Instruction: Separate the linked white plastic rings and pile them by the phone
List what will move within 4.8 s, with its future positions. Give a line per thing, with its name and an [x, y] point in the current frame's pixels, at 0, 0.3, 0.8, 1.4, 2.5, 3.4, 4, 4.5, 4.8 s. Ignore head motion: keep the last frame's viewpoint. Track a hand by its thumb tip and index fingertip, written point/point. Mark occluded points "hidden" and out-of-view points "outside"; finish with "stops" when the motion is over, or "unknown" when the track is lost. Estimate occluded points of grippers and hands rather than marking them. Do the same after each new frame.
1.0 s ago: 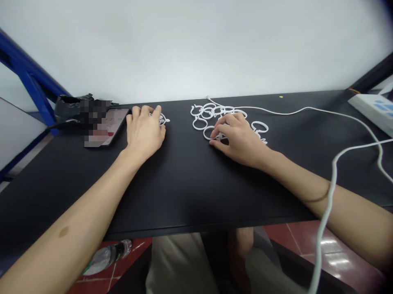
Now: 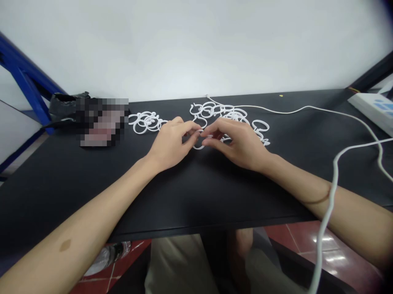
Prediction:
white plastic ring: [198, 140] [202, 137] [201, 138] [186, 127] hidden hidden hidden hidden hidden
white plastic ring: [200, 123] [200, 123] [200, 123] [200, 123] [201, 122] [205, 134] [168, 114] hidden hidden
white plastic ring: hidden [229, 146] [229, 146] [229, 146] [229, 146] [229, 146] [229, 146] [221, 141] [212, 136]
left hand: [198, 133]/[202, 132] [208, 148]/[211, 128] [208, 146]/[207, 131] [188, 132]/[194, 119] [197, 128]/[196, 133] [206, 144]/[205, 144] [171, 120]/[171, 121] [184, 127]/[184, 128] [198, 143]/[197, 131]
right hand: [204, 142]/[204, 139] [211, 134]/[209, 137] [209, 135]/[205, 134] [206, 132]/[205, 120] [207, 132]/[204, 128] [207, 127]/[210, 133] [221, 117]/[233, 129] [218, 142]/[215, 137] [211, 139]/[204, 135]

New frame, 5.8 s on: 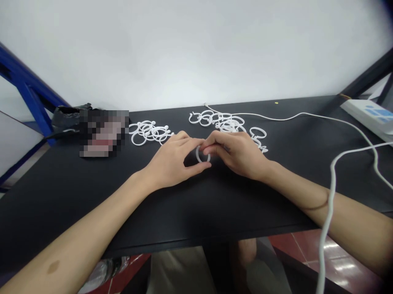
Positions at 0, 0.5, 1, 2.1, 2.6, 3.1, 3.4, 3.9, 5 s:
white plastic ring: [203, 154] [194, 142] hidden hidden hidden hidden hidden hidden hidden
white plastic ring: hidden hidden [227, 138] [210, 138] [204, 151] [205, 154] [204, 153] [203, 152] [166, 129]
left hand: [208, 163]/[206, 147] [196, 147]/[200, 133] [168, 127]/[163, 117] [201, 151]/[203, 127] [211, 161]/[208, 141] [213, 166]/[205, 150] [211, 163]/[205, 148] [211, 163]/[204, 148] [172, 136]/[170, 122]
right hand: [208, 146]/[205, 151] [212, 133]/[210, 130] [217, 141]/[223, 136] [211, 137]/[211, 136] [205, 146]/[209, 145] [206, 144]/[208, 149] [205, 144]/[207, 147] [205, 145]/[205, 148] [215, 148]/[219, 147]

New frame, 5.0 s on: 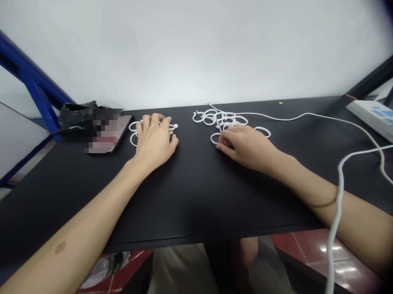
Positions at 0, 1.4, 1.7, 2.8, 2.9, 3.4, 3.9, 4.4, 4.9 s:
white plastic ring: [217, 138] [207, 155] [206, 154] [189, 133] [178, 129] [170, 120] stops
white plastic ring: hidden hidden hidden hidden hidden [229, 133] [205, 140] [202, 145] [205, 151]
left hand: [176, 134]/[174, 120] [214, 165]/[204, 154] [213, 163]/[204, 153] [193, 139]/[190, 126] [184, 133]/[179, 120] [177, 132]/[177, 124] [205, 149]/[206, 133] [207, 155]/[204, 141] [212, 163]/[204, 147]
right hand: [218, 147]/[222, 146] [211, 149]/[210, 154] [209, 149]/[209, 152] [227, 118]/[226, 124] [228, 118]/[227, 122] [225, 137]/[228, 136] [215, 146]/[210, 149] [211, 148]/[204, 140] [211, 148]/[209, 152]

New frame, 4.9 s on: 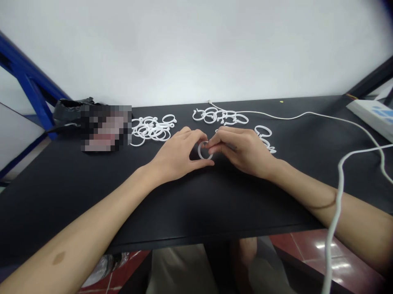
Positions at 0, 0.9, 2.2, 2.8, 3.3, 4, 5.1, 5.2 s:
white plastic ring: [205, 150] [187, 129] hidden hidden hidden hidden hidden hidden
white plastic ring: hidden hidden [195, 145] [198, 149] [207, 155] [210, 150] hidden hidden
white plastic ring: hidden hidden [207, 145] hidden hidden hidden [221, 135] [222, 135]
left hand: [213, 162]/[205, 146] [194, 136]/[187, 121] [195, 136]/[198, 136] [199, 140]/[198, 143] [205, 146]/[204, 151] [215, 161]/[210, 145] [163, 123]/[153, 110] [171, 125]/[165, 112]
right hand: [212, 147]/[210, 151] [220, 143]/[225, 130] [212, 148]/[212, 147] [206, 151]/[203, 141] [207, 150]/[206, 149] [211, 144]/[216, 148] [216, 142]/[217, 129] [216, 141]/[216, 131]

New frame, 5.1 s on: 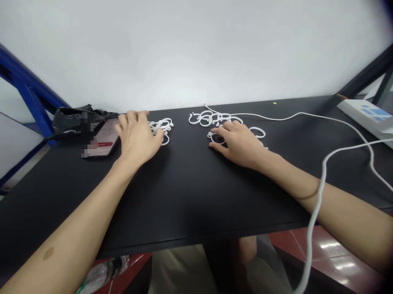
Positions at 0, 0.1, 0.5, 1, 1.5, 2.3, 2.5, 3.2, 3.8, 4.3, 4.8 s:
white plastic ring: [217, 137] [218, 137] [218, 144] [202, 149] [202, 153] hidden hidden hidden hidden hidden hidden
white plastic ring: [195, 118] [195, 118] [195, 118] [195, 118] [195, 118] [194, 118] [193, 120] [182, 140] [191, 151] [192, 146] [193, 148]
left hand: [160, 127]/[150, 114] [168, 129]/[162, 116] [198, 152]/[198, 137] [205, 160]/[202, 145] [206, 162]/[203, 149] [168, 129]/[165, 115] [184, 133]/[183, 127] [196, 135]/[192, 143] [205, 156]/[201, 139] [201, 151]/[196, 139] [201, 153]/[198, 142]
right hand: [212, 144]/[212, 131] [212, 143]/[212, 133] [211, 143]/[211, 143] [206, 147]/[207, 144] [205, 150]/[210, 152] [199, 126]/[197, 124] [195, 127]/[195, 130] [197, 152]/[196, 151] [198, 145]/[201, 147] [203, 141]/[195, 136] [203, 145]/[199, 143]

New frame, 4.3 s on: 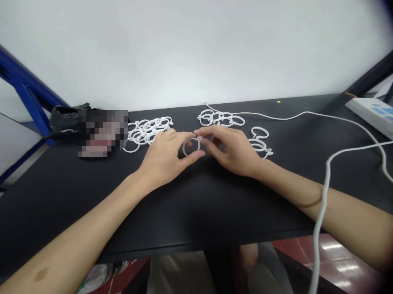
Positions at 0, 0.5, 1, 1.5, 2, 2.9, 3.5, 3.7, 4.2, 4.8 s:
white plastic ring: hidden hidden hidden hidden hidden [208, 125] [196, 139] [194, 138] [189, 130] [191, 131]
left hand: [201, 152]/[196, 139] [201, 155]/[197, 142] [201, 156]/[198, 145] [200, 154]/[196, 140] [199, 155]/[197, 141] [167, 125]/[167, 117] [196, 149]/[198, 147] [196, 148]/[197, 145] [188, 133]/[191, 136] [191, 138]/[194, 137]
right hand: [202, 142]/[195, 136] [202, 146]/[199, 143] [203, 147]/[200, 146] [202, 145]/[197, 141] [201, 146]/[197, 142] [204, 141]/[205, 137] [200, 147]/[198, 146] [199, 144]/[198, 144] [194, 144]/[191, 143] [199, 141]/[194, 123]

